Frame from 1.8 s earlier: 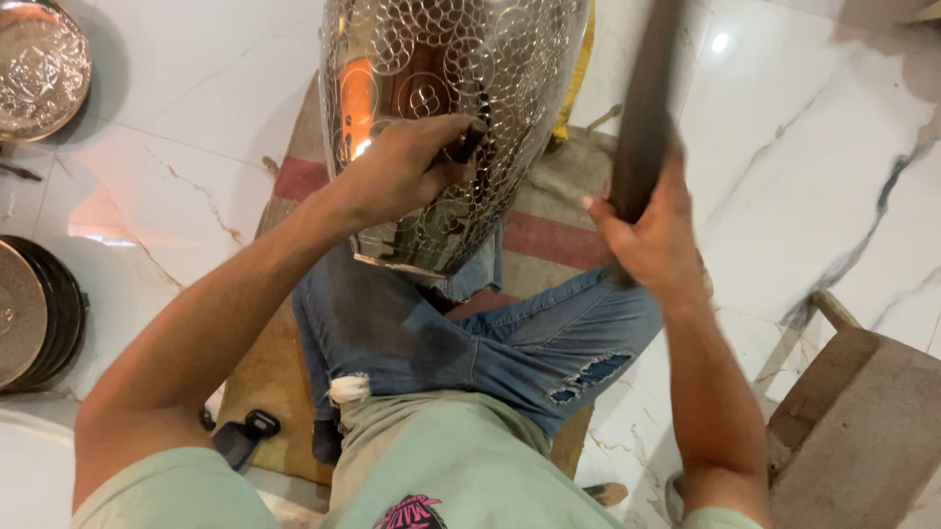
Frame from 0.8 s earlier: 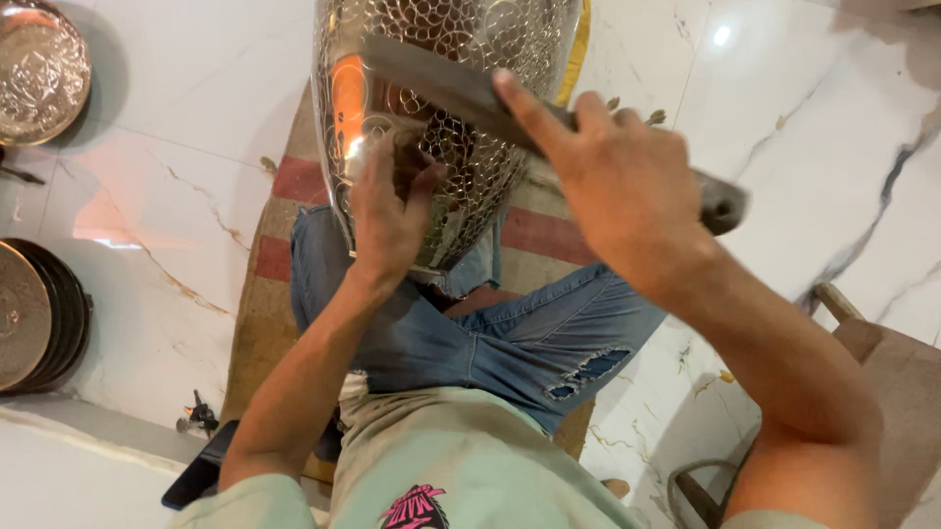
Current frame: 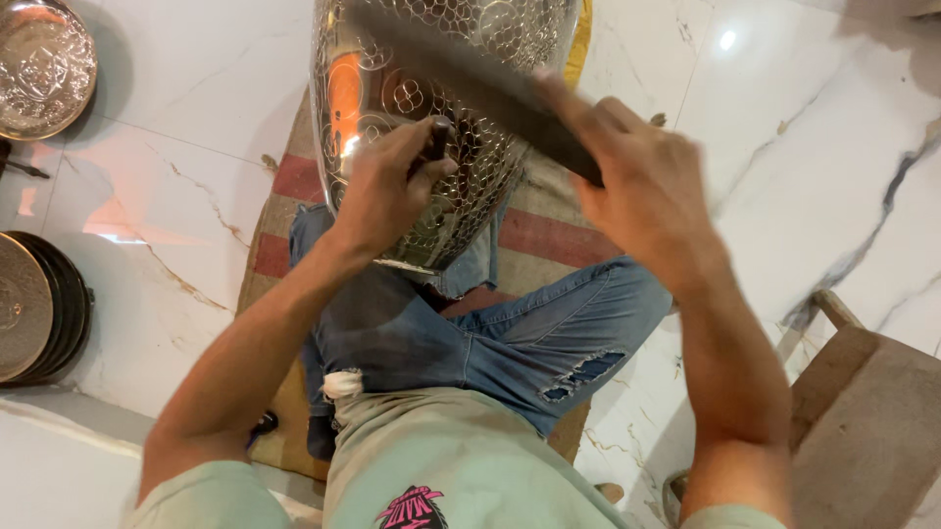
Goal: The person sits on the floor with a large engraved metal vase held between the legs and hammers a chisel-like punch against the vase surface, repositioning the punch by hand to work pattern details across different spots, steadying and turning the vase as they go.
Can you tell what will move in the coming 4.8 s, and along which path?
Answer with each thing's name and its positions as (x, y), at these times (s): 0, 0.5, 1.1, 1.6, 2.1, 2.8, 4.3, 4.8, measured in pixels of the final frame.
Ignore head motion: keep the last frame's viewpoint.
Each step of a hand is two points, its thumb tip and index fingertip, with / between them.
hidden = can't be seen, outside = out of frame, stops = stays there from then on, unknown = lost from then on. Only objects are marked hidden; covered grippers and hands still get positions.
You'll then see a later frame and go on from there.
small dark metal punch: (437, 141) (494, 178) (493, 176) (497, 173) (431, 145) (391, 169) (482, 162) (461, 151)
long dark wooden striking stick: (515, 109) (573, 208) (551, 234) (574, 246) (573, 64) (523, 111) (659, 161) (567, 150)
left hand: (448, 164)/(441, 120) (483, 199)/(516, 175) (472, 199)/(507, 176) (479, 194)/(513, 169) (447, 168)/(441, 126) (417, 172)/(392, 145) (475, 187)/(497, 149) (465, 176)/(475, 136)
right hand: (563, 158)/(543, 65) (551, 257)/(601, 214) (537, 288)/(582, 232) (556, 260)/(611, 217) (571, 141)/(613, 26) (567, 141)/(468, 66) (570, 223)/(636, 174) (576, 195)/(623, 113)

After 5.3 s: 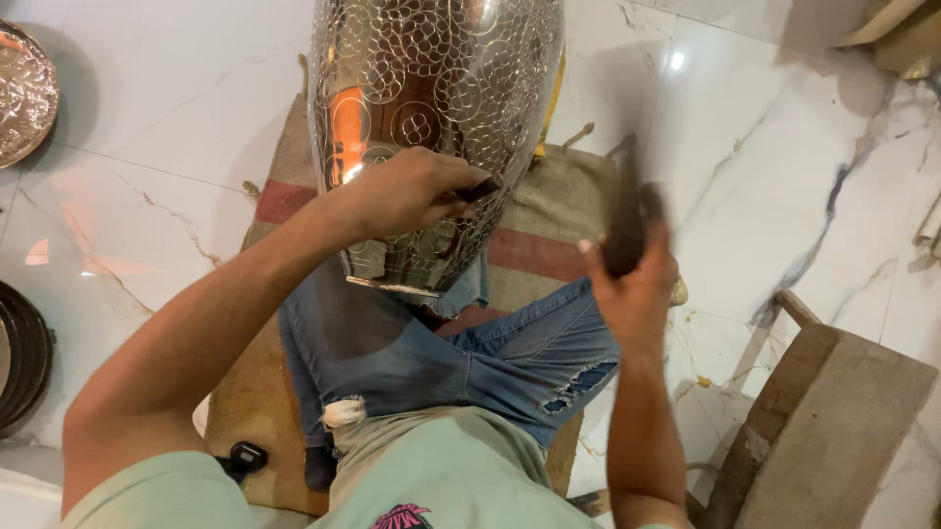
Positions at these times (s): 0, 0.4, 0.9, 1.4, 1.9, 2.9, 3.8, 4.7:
large engraved metal vase: (435, 97) (435, 97) (435, 97) (438, 100) (442, 109) (428, 118) stops
small dark metal punch: (479, 190) (299, 60) (252, 144) hidden hidden (352, 158) (441, 161) (391, 185)
long dark wooden striking stick: (626, 213) (588, 230) (508, 330) (508, 330) (499, 325) (482, 316) (561, 154) (525, 147)
left hand: (470, 212)/(486, 187) (350, 94)/(333, 63) (255, 107)/(274, 110) (352, 66)/(404, 85) (404, 98)/(430, 108) (374, 170)/(348, 140) (448, 187)/(455, 146) (422, 191)/(397, 157)
right hand: (576, 240)/(641, 191) (556, 280)/(602, 237) (554, 242)/(560, 238) (545, 48)/(527, 52) (567, 53)/(559, 48) (478, 325)/(485, 274) (567, 204)/(586, 103) (594, 179)/(520, 107)

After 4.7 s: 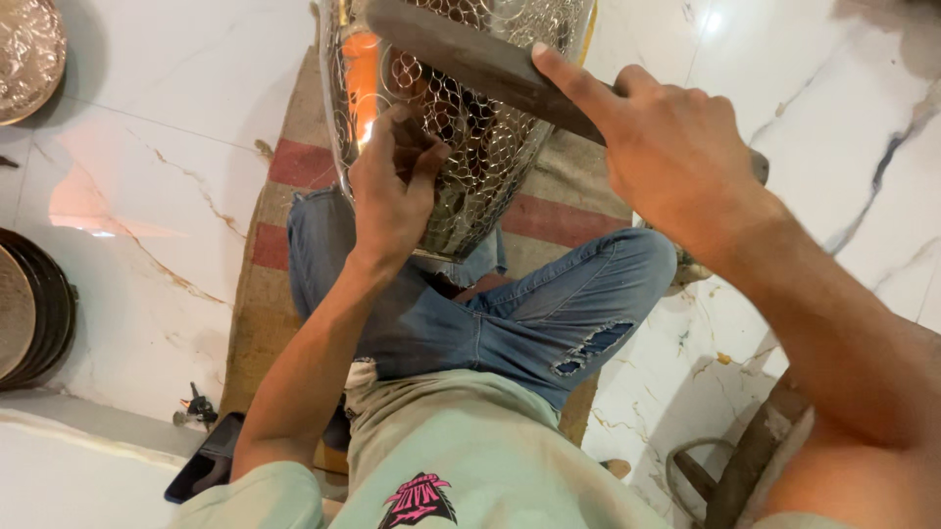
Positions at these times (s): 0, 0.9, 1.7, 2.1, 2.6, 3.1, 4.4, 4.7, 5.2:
small dark metal punch: (407, 144) (489, 141) (491, 136) (455, 127) (405, 169) (417, 142) (516, 179) (500, 137) (503, 153)
long dark wooden striking stick: (559, 96) (644, 149) (592, 159) (584, 127) (599, 175) (592, 114) (565, 216) (598, 218) (622, 207)
left hand: (440, 151)/(415, 113) (480, 164)/(506, 133) (487, 161)/(513, 118) (466, 155)/(462, 111) (439, 160)/(418, 141) (449, 148)/(428, 117) (490, 200)/(518, 176) (511, 165)/(535, 127) (491, 180)/(521, 144)
right hand: (626, 139)/(550, 57) (600, 208)/(649, 134) (599, 222)/(629, 144) (596, 178)/(581, 93) (531, 205)/(449, 105) (609, 139)/(546, 56) (542, 269)/(583, 235) (540, 271)/(599, 222) (576, 222)/(634, 179)

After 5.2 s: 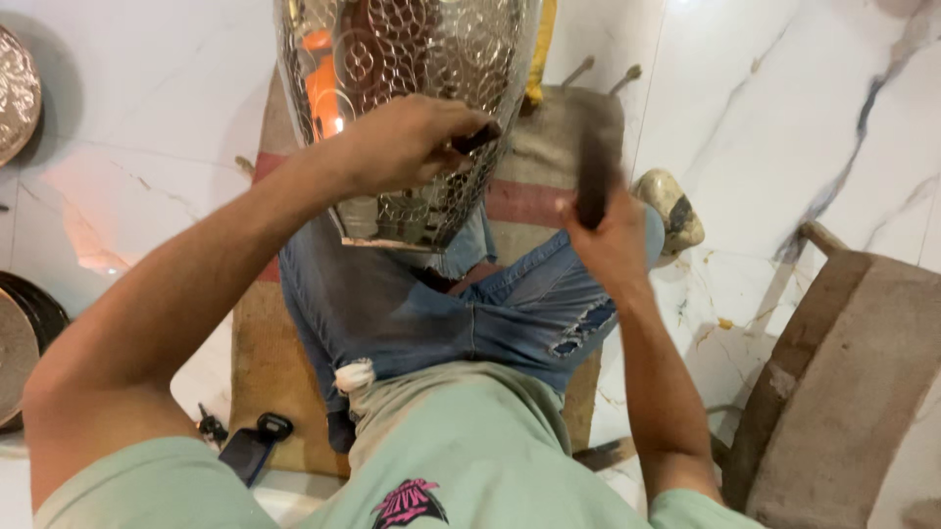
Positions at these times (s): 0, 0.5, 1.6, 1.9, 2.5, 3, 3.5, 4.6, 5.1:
small dark metal punch: (475, 138) (424, 139) (423, 127) (428, 131) (481, 163) (493, 183) (342, 18) (268, 247) (250, 251)
long dark wooden striking stick: (595, 176) (574, 97) (544, 117) (530, 88) (596, 160) (555, 217) (644, 237) hidden hidden
left hand: (466, 167)/(491, 127) (436, 162)/(431, 125) (440, 152)/(428, 98) (439, 160)/(431, 116) (463, 184)/(492, 146) (475, 201)/(506, 184) (384, 69)/(389, 52) (274, 215)/(264, 233) (255, 221)/(239, 229)
right hand: (559, 201)/(611, 151) (554, 155)/(581, 55) (570, 166)/(552, 89) (563, 154)/(539, 83) (547, 224)/(593, 184) (527, 253)/(551, 240) (579, 266)/(620, 255) unknown

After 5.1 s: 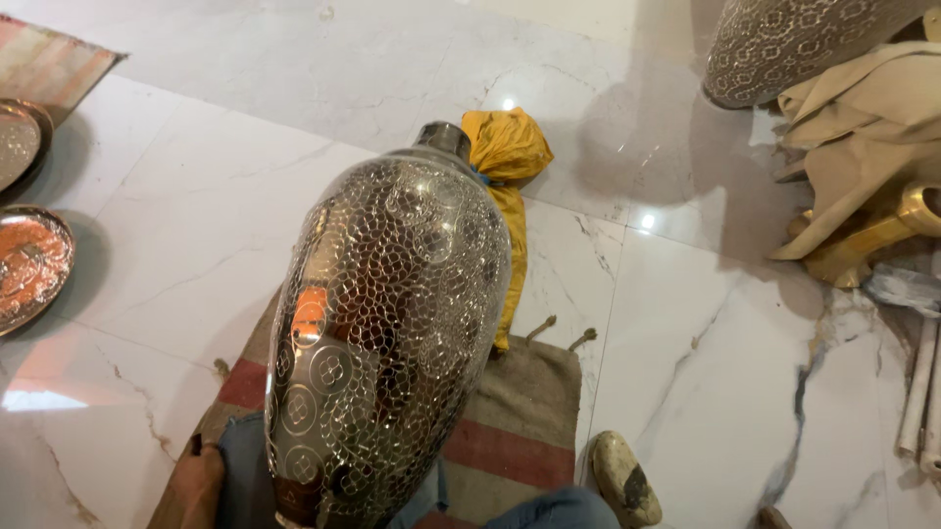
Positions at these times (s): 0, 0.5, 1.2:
small dark metal punch: (196, 445) (205, 429) (237, 423)
left hand: (213, 415)/(195, 418) (223, 399)/(207, 388) (253, 395)/(246, 387)

